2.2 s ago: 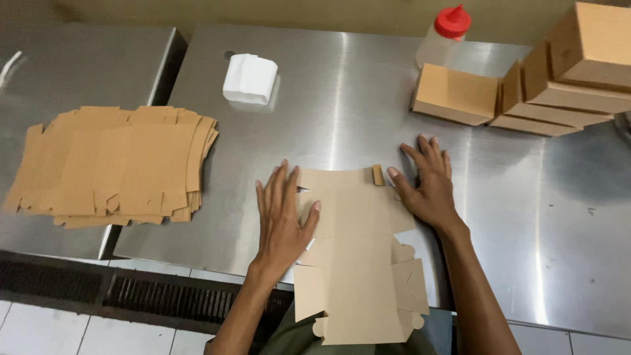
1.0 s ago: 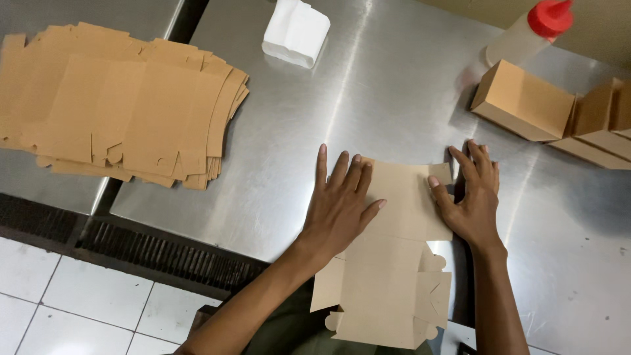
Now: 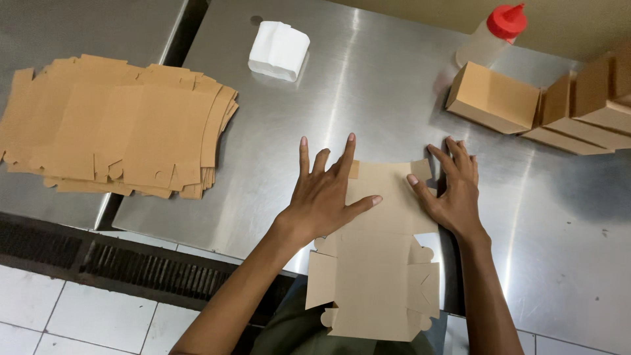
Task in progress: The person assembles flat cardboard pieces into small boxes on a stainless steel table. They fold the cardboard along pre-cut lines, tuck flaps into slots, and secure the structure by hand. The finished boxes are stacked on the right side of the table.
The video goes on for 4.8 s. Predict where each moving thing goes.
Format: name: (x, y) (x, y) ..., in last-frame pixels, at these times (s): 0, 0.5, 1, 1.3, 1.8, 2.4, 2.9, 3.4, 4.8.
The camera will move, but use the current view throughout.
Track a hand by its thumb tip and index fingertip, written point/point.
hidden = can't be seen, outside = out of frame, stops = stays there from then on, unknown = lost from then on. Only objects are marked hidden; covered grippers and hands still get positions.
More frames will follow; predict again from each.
flat brown cardboard box blank: (375, 249) (376, 249) (376, 251) (382, 246) (385, 244) (384, 244) (444, 251) outside (389, 262)
left hand: (378, 201)/(350, 140) (376, 215)/(350, 163) (371, 201)/(351, 162) (369, 204)/(351, 163) (367, 199)/(348, 161) (346, 164)/(353, 148) (425, 190)/(429, 161) outside (423, 197)/(424, 186)
right hand: (407, 178)/(428, 148) (415, 181)/(414, 178) (387, 206)/(410, 173) (388, 191)/(408, 158) (396, 180)/(408, 154) (417, 179)/(424, 169) (539, 205)/(524, 195) outside (439, 200)/(451, 187)

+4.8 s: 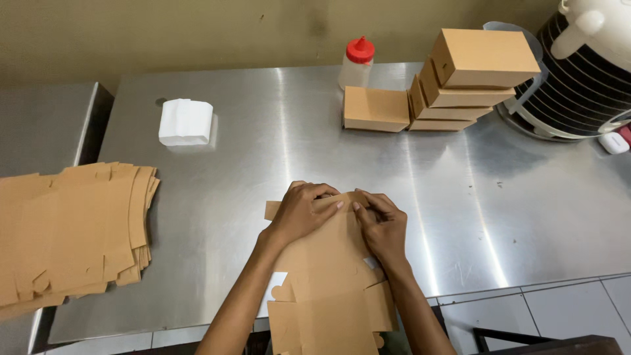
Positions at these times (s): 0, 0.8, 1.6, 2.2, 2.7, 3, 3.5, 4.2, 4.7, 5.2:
flat brown cardboard box blank: (330, 274) (325, 289) (331, 292) (331, 290) (332, 288) (332, 287) (332, 287) (329, 262) (325, 264) (328, 270)
left hand: (339, 206)/(338, 197) (345, 216)/(347, 211) (346, 216)/(349, 202) (343, 211)/(345, 198) (340, 208)/(342, 195) (340, 206)/(342, 194) (339, 208)/(341, 195) (284, 190)/(290, 192) (277, 187)/(292, 192) (299, 202)/(298, 194)
right hand: (354, 205)/(359, 190) (340, 227)/(346, 204) (355, 209)/(355, 210) (355, 209)/(355, 212) (359, 205)/(356, 214) (355, 210)/(356, 216) (355, 209)/(353, 216) (380, 200)/(376, 206) (372, 202)/(369, 208) (368, 205)/(366, 212)

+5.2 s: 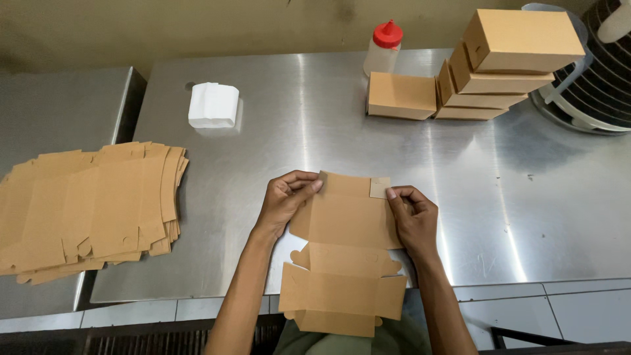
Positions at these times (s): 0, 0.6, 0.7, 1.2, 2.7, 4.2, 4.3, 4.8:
flat brown cardboard box blank: (347, 252) (341, 258) (342, 259) (355, 253) (352, 249) (380, 221) (383, 223) (386, 228)
left hand: (321, 184)/(320, 178) (315, 179)/(316, 179) (315, 179)/(315, 179) (321, 183)/(322, 186) (317, 182)/(319, 181) (322, 186)/(315, 166) (332, 198)/(328, 180) (336, 213)/(334, 187)
right hand: (389, 191)/(387, 197) (384, 193)/(382, 200) (383, 193)/(383, 200) (395, 189)/(391, 197) (408, 190)/(397, 182) (348, 227)/(343, 207) (381, 200)/(375, 181) (387, 182)/(387, 174)

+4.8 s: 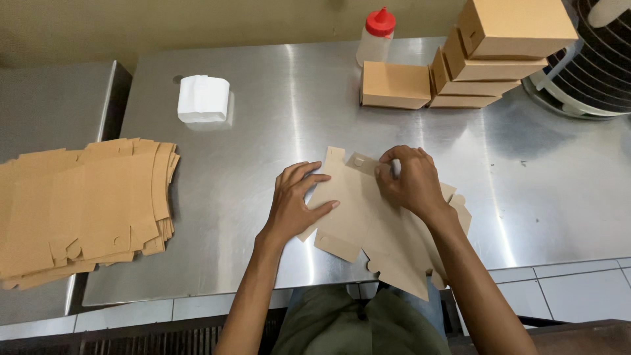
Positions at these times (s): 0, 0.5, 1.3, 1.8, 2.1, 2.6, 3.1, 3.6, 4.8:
flat brown cardboard box blank: (383, 219) (382, 221) (384, 219) (375, 219) (380, 220) (373, 221) (366, 229) (362, 230) (360, 233)
left hand: (333, 206)/(330, 179) (333, 202)/(329, 177) (333, 197)/(321, 168) (329, 194)/(320, 170) (335, 193)/(329, 174) (388, 231)/(387, 211) (394, 247)/(379, 222) stops
right hand: (383, 173)/(382, 165) (367, 201)/(368, 194) (420, 167)/(415, 165) (402, 196)/(399, 185) (381, 223)/(382, 208) (408, 234)/(397, 221) (402, 215)/(401, 230) (397, 215)/(399, 229) (376, 200)/(388, 224)

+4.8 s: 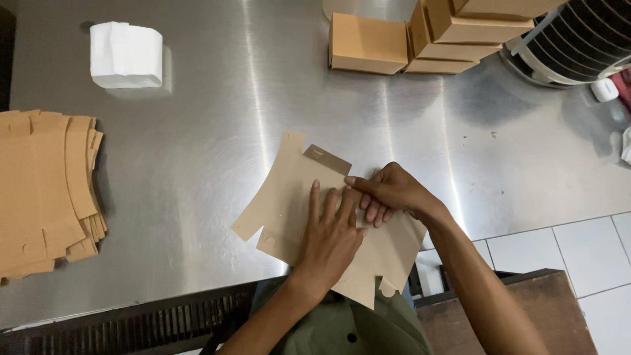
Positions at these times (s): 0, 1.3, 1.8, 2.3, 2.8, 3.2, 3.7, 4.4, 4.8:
flat brown cardboard box blank: (331, 217) (332, 205) (331, 203) (329, 199) (331, 202) (330, 202) (330, 201) (333, 206) (332, 206)
left hand: (366, 230)/(350, 207) (338, 237)/(332, 224) (334, 226)/(330, 214) (331, 224)/(330, 217) (332, 226)/(330, 217) (333, 224)/(330, 217) (334, 224)/(331, 217) (346, 235)/(340, 221) (348, 240)/(346, 221)
right hand: (349, 182)/(360, 207) (364, 241)/(357, 233) (346, 264)/(340, 240) (337, 272)/(330, 241) (334, 278)/(336, 240) (335, 274)/(336, 238) (337, 276)/(343, 236) (342, 268)/(351, 232) (343, 268)/(351, 232)

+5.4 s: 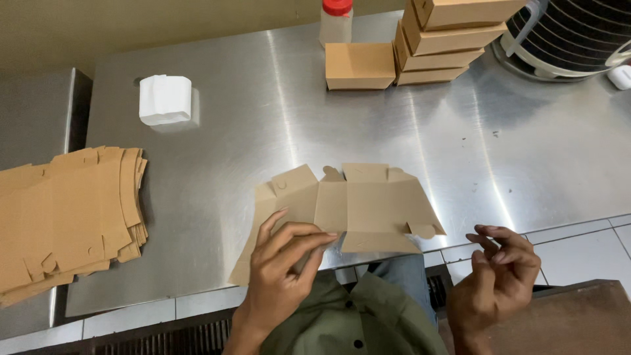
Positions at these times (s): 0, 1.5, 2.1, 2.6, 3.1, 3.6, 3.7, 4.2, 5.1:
flat brown cardboard box blank: (335, 212) (305, 236) (322, 239) (332, 236) (329, 234) (332, 233) (329, 233) (326, 231) (323, 232)
left hand: (325, 244)/(333, 238) (270, 246)/(263, 233) (250, 251)/(271, 241) (285, 247)/(295, 230) (283, 246)/(293, 234) (286, 246)/(296, 229) (284, 246)/(294, 231) (275, 243)/(288, 233) (271, 241)/(280, 230)
right hand: (477, 257)/(488, 258) (362, 229)/(352, 225) (369, 237)/(367, 235) (376, 227)/(369, 226) (373, 224)/(370, 233) (375, 223)/(369, 226) (372, 222)/(369, 222) (375, 234)/(376, 242) (370, 243)/(370, 246)

